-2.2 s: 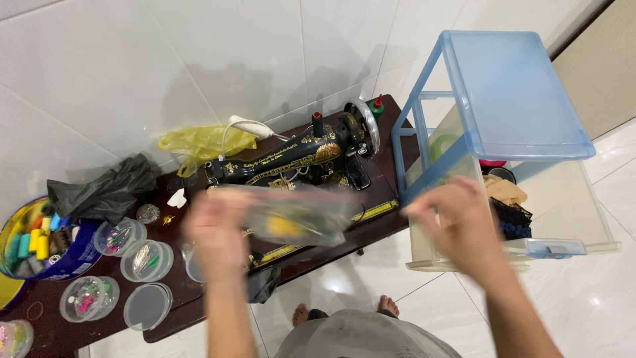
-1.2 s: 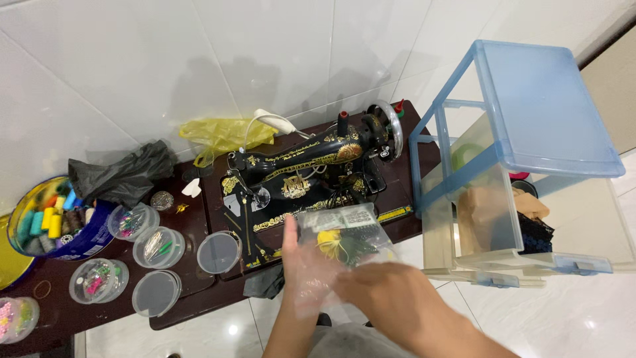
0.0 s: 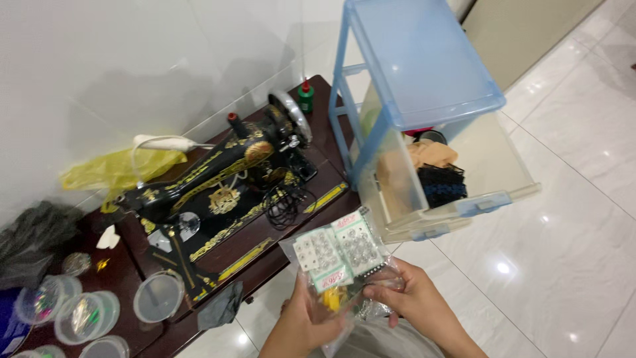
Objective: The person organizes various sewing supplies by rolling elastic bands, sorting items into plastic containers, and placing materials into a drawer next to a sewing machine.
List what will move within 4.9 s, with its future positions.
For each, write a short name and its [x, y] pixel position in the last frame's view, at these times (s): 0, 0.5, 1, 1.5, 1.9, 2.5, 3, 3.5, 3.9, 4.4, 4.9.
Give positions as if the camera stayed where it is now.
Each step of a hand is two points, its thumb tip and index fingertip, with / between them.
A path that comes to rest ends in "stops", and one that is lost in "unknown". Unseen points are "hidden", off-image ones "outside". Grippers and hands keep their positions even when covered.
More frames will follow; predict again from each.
clear zip bag of snap fasteners and notions: [341, 271] [354, 281] [414, 229] [423, 207] [402, 207] [388, 222] [400, 213] stops
upper plastic drawer with blue handle, holding fabric: [455, 169] [448, 156] [400, 132] stops
folded gray fabric piece: [220, 306] [220, 306] [220, 306] [220, 306] [220, 306] [220, 306] [220, 306] [220, 306] [220, 312] [247, 271] [256, 271]
bunch of black zippers: [184, 261] [184, 261] [184, 261] [184, 261] [184, 261] [184, 261] [184, 261] [184, 261] [184, 261] [209, 269] [194, 269]
left hand: [342, 321]/[323, 256] [338, 319]/[320, 266] [409, 263]/[376, 225] [444, 230]/[396, 212] [380, 218]/[344, 210] [381, 215]/[362, 195] [391, 214]/[363, 190] [216, 312]/[213, 308] [197, 323]/[195, 312] [203, 248]/[176, 249] [190, 252]/[180, 255]
right hand: [370, 294]/[365, 272] [419, 202]/[430, 182] [434, 176]/[421, 162] [456, 198]/[437, 189] [423, 192]/[410, 182] [396, 199]/[392, 185] [405, 225]/[402, 214] [259, 299]/[256, 294] [243, 304]/[230, 303] [253, 275]/[254, 265] [263, 276]/[262, 267]

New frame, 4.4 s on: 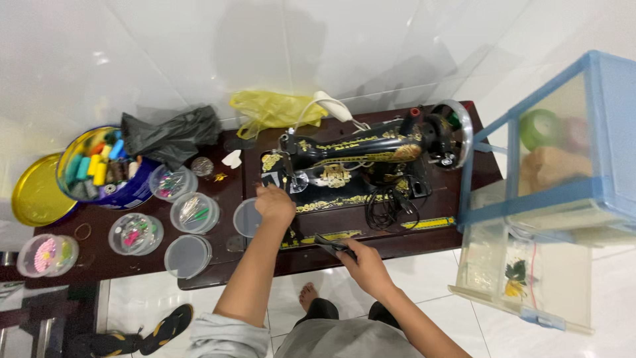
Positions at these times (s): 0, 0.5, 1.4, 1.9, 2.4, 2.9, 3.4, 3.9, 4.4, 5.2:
upper plastic drawer with blue handle, holding fabric: [571, 184] [571, 184] [571, 184] [571, 184] [571, 184] [571, 216] [577, 222] [560, 268] [614, 276] [624, 252]
folded gray fabric piece: [334, 247] [341, 251] [504, 271] outside outside outside outside [606, 266] [618, 255] [618, 255]
bunch of black zippers: [292, 224] [279, 216] [411, 254] [521, 257] [471, 278] [483, 281] [498, 284] [518, 289] stops
left hand: [294, 204]/[272, 192] [282, 201]/[271, 198] [421, 245]/[424, 242] [515, 263]/[523, 248] [476, 248]/[474, 225] [620, 223]/[607, 225] [609, 242]/[597, 247] [582, 315]/[569, 312] outside/[629, 320] outside/[624, 288]
right hand: [339, 253]/[341, 244] [347, 259]/[347, 251] [518, 284]/[507, 264] outside outside outside outside [635, 276]/[621, 265] outside outside

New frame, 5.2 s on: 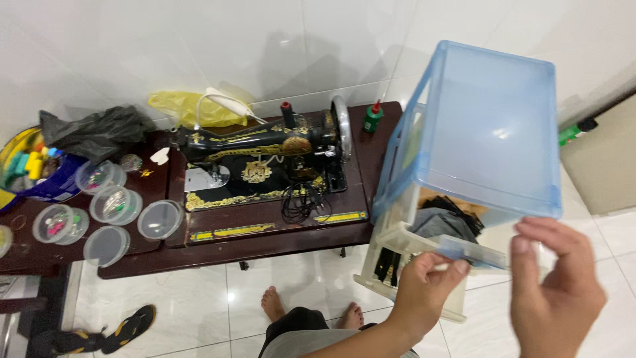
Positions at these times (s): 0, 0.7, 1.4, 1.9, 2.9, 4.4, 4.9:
clear zip bag of snap fasteners and notions: [405, 268] [405, 268] [405, 268] [421, 284] [434, 266] [441, 268] [442, 260]
upper plastic drawer with blue handle, holding fabric: [459, 231] [453, 217] stops
left hand: [463, 268]/[459, 265] [210, 161]/[213, 152] [245, 245]/[237, 235] [423, 277]/[410, 276] [441, 289]/[432, 286] [433, 256]/[425, 259] [450, 287]/[443, 284]
right hand: [518, 237]/[522, 232] [271, 247]/[268, 237] [254, 256]/[253, 230] [466, 315]/[462, 311] [442, 272]/[438, 278] [456, 273]/[483, 256] [456, 265]/[447, 267]

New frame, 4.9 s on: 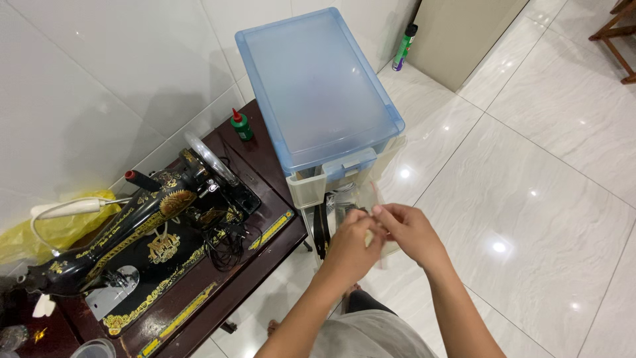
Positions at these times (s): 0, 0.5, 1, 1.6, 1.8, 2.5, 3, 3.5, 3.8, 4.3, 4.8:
clear zip bag of snap fasteners and notions: [364, 214] [372, 218] [372, 222] [368, 220] [372, 216] [352, 233] [344, 228] [344, 223] [355, 231] [353, 234] [348, 228]
left hand: [381, 232]/[377, 232] [369, 201]/[371, 197] [369, 199]/[369, 200] [350, 188]/[349, 189] [354, 190]/[352, 189] [340, 221]/[333, 220] [336, 209]/[330, 204] [337, 243]/[332, 228] [340, 235]/[337, 224] [345, 247]/[334, 202] [346, 289]/[316, 239]
right hand: [378, 209]/[375, 213] [384, 209]/[385, 202] [375, 207]/[377, 203] [398, 229]/[402, 231] [402, 218]/[407, 221] [364, 224]/[366, 216] [357, 227]/[354, 222] [347, 211]/[347, 210] [338, 204]/[338, 199] [344, 210]/[347, 204] [382, 267]/[384, 222]

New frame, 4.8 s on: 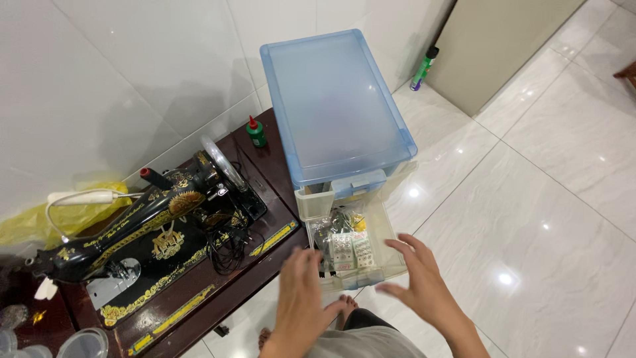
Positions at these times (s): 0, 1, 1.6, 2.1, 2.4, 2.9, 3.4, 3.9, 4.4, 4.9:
upper plastic drawer with blue handle, holding fabric: [355, 189] [351, 193] [351, 183] [337, 175] [337, 175] hidden hidden hidden hidden hidden
lower plastic drawer with blue handle, holding notions: [356, 249] [341, 213] [340, 208] [340, 208] [340, 208] hidden hidden hidden hidden hidden
white tailor's chalk: [46, 289] [46, 289] [46, 289] [46, 289] [46, 289] [46, 289] [46, 289] [2, 328] outside outside
small gold needle threader: [38, 316] [38, 316] [38, 316] [38, 316] [38, 316] [38, 316] [19, 333] outside outside hidden
left hand: [341, 304]/[316, 250] [309, 220]/[290, 196] [318, 206]/[295, 177] [299, 219]/[267, 185] [209, 317]/[191, 300] outside [32, 333]/[40, 323] [112, 265]/[115, 260] outside outside
right hand: [379, 286]/[386, 241] [362, 208]/[366, 189] [376, 182]/[385, 147] [393, 180]/[438, 143] [275, 252]/[274, 234] [74, 336]/[74, 330] [104, 284]/[103, 282] [144, 273]/[145, 267] outside outside

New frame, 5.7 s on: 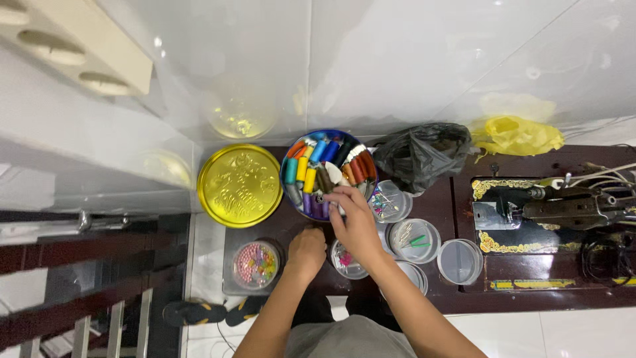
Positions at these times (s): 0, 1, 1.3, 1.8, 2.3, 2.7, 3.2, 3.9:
small white button: hidden [255, 244] [258, 264] [258, 264] hidden hidden hidden hidden
round cookie tin lid, gold inside and red on top: [240, 185] [240, 185] [249, 173] [235, 176] [311, 181] [323, 174] [333, 174] [331, 177]
left hand: [323, 245]/[320, 242] [262, 249]/[261, 244] [239, 236]/[238, 234] [196, 219]/[189, 210] [267, 185]/[265, 172] [281, 172]/[279, 163] [293, 160]/[287, 153] [288, 152]/[289, 151]
right hand: [332, 208]/[328, 196] [286, 229]/[281, 224] [275, 218]/[271, 211] [268, 208]/[266, 198] [361, 193]/[365, 178] [364, 168]/[375, 154] [375, 167]/[380, 155] [370, 155]/[368, 152]

